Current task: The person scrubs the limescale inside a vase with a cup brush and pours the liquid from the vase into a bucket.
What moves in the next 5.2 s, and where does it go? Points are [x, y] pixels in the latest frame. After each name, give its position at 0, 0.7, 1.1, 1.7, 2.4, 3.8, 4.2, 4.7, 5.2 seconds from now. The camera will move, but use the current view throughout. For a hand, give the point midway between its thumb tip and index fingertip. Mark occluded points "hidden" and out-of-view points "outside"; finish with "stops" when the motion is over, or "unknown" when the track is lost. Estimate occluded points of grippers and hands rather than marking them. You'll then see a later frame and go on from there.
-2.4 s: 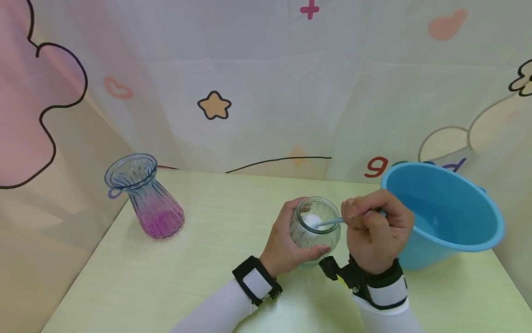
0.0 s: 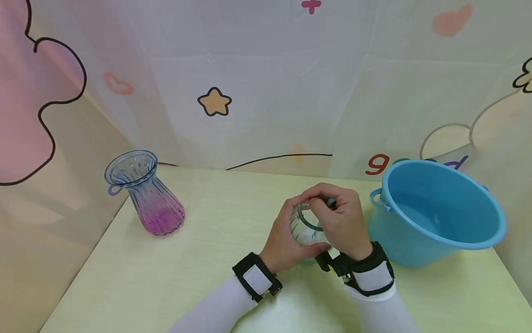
blue-handled cup brush with white head: [322, 222] [322, 222] [327, 222] [340, 218] [326, 218] [330, 215] [339, 208] [352, 204] [336, 210]
right hand: [308, 197] [309, 197] [318, 199] [338, 205] [321, 184] [333, 174] [361, 170] [387, 170] [359, 172]

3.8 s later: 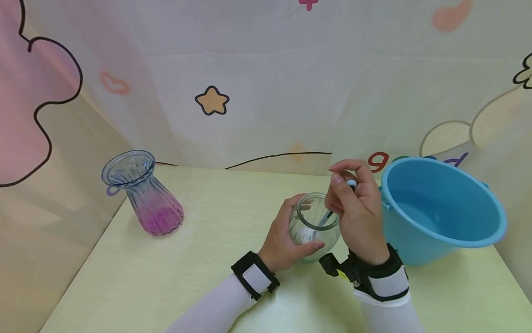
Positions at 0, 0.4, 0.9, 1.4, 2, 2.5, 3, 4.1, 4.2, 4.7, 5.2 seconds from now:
blue-handled cup brush with white head: [328, 214] [337, 207] [351, 203] [335, 209] [320, 215] [317, 217] [316, 217] [317, 217] [318, 217] [326, 215] [343, 210]
right hand: [332, 173] [360, 168] [386, 168] [358, 170] [323, 189] [313, 192] [312, 193] [312, 193] [314, 191] [331, 184] [365, 173]

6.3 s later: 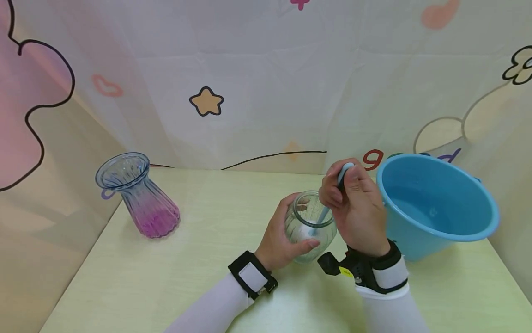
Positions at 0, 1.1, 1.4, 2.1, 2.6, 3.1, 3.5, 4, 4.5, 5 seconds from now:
blue-handled cup brush with white head: [327, 208] [312, 211] [314, 210] [332, 209] [330, 210] [322, 210] [315, 212] [310, 212] [317, 212] [328, 208]
right hand: [337, 174] [308, 179] [313, 178] [349, 174] [338, 174] [321, 177] [310, 183] [303, 189] [312, 182] [329, 181]

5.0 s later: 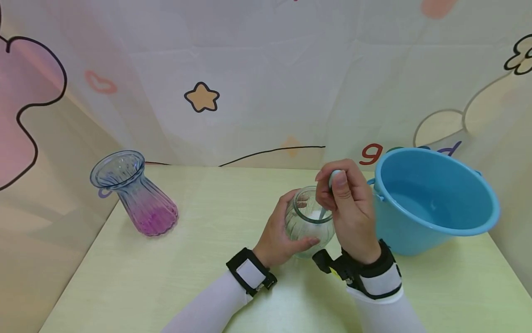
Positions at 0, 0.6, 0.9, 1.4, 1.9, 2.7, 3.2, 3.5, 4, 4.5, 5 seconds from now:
blue-handled cup brush with white head: [326, 204] [326, 204] [322, 206] [312, 204] [310, 206] [320, 203] [328, 202] [331, 200] [327, 200] [321, 203] [314, 207]
right hand: [326, 177] [325, 175] [319, 174] [306, 180] [304, 181] [318, 173] [330, 178] [337, 181] [331, 173] [320, 171] [307, 178]

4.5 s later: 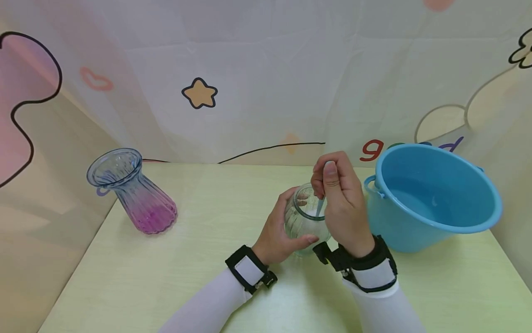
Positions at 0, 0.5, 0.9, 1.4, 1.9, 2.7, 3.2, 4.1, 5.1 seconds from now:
blue-handled cup brush with white head: [321, 201] [313, 205] [311, 206] [320, 202] [327, 199] [321, 198] [316, 200] [311, 203] [311, 204]
right hand: [319, 169] [306, 176] [302, 179] [316, 171] [333, 176] [323, 169] [311, 171] [304, 177] [304, 177]

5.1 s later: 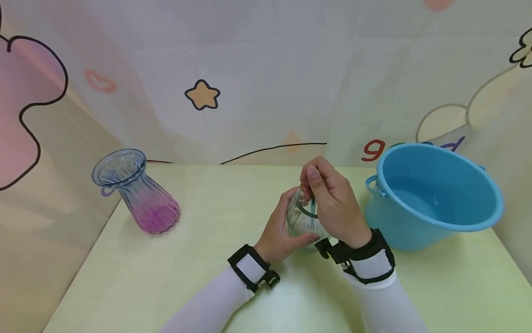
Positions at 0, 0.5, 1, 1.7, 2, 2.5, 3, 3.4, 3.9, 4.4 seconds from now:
blue-handled cup brush with white head: [313, 203] [314, 203] [313, 202] [314, 201] [314, 201] [314, 200] [318, 197] [335, 194] [334, 192] [328, 194]
right hand: [306, 177] [306, 177] [306, 176] [307, 177] [307, 176] [306, 176] [313, 173] [345, 170] [344, 165] [331, 165]

